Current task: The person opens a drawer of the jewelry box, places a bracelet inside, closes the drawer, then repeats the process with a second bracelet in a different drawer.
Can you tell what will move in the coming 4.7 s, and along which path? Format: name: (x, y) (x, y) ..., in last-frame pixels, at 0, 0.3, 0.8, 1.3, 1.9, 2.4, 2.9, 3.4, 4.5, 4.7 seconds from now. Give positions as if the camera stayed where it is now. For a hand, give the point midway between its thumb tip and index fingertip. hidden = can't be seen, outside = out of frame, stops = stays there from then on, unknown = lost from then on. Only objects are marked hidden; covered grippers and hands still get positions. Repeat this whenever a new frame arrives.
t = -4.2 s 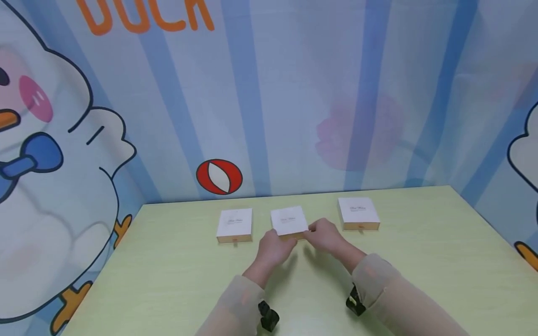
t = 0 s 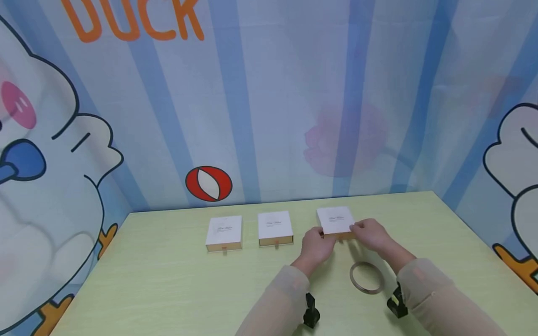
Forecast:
left hand: (325, 229) (321, 232) (319, 231) (314, 221) stops
right hand: (344, 224) (343, 224) (342, 228) (337, 240) (337, 241) (338, 245) (338, 248) (339, 249) (341, 252) (342, 253)

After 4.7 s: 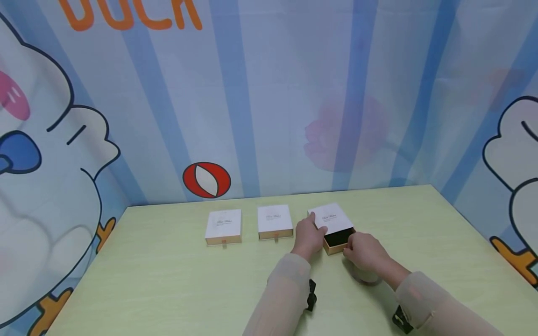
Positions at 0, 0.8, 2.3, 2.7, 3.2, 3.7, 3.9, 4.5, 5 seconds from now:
right hand: (341, 246) (342, 249) (347, 257) (351, 257) (366, 255) (367, 259) (369, 258) (368, 255) (366, 253)

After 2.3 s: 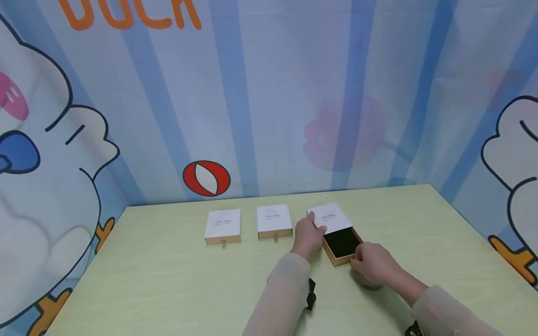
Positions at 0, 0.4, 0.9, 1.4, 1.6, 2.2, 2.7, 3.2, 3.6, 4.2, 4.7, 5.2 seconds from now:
pale bangle bracelet: (368, 281) (368, 281) (368, 281) (371, 276) (372, 276) (371, 273) (370, 273) (370, 270) (370, 268) (371, 264) (368, 259) (366, 256)
right hand: (347, 257) (350, 256) (366, 254) (367, 258) (368, 257) (367, 254) (366, 252) (366, 251) (366, 250) (365, 247) (364, 243) (363, 242)

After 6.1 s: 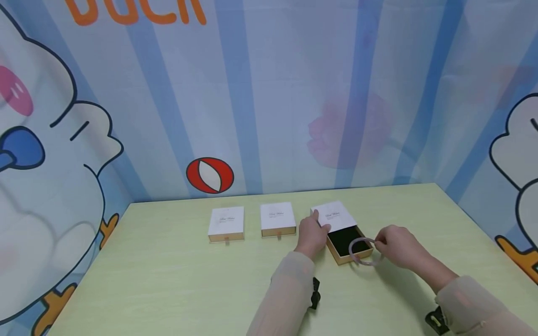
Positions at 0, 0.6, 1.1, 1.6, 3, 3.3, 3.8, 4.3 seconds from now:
pale bangle bracelet: (367, 252) (364, 250) (363, 250) (360, 247) (351, 240) stops
right hand: (366, 240) (365, 241) (363, 243) (362, 240) (355, 234) stops

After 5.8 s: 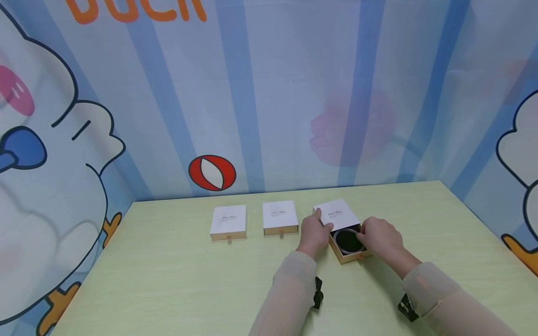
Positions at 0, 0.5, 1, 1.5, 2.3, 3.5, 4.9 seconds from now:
right hand: (353, 234) (353, 232) (351, 236) (349, 246) (345, 235) stops

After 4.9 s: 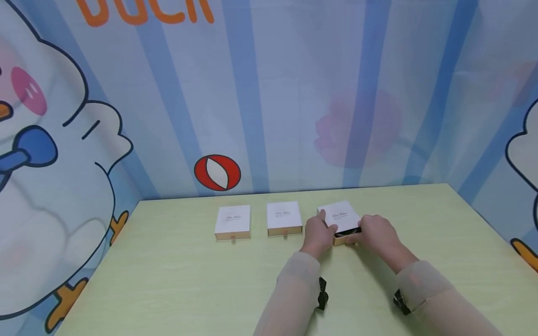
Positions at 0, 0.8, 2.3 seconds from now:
left hand: (324, 213) (324, 213) (335, 229)
right hand: (345, 235) (345, 229) (351, 220)

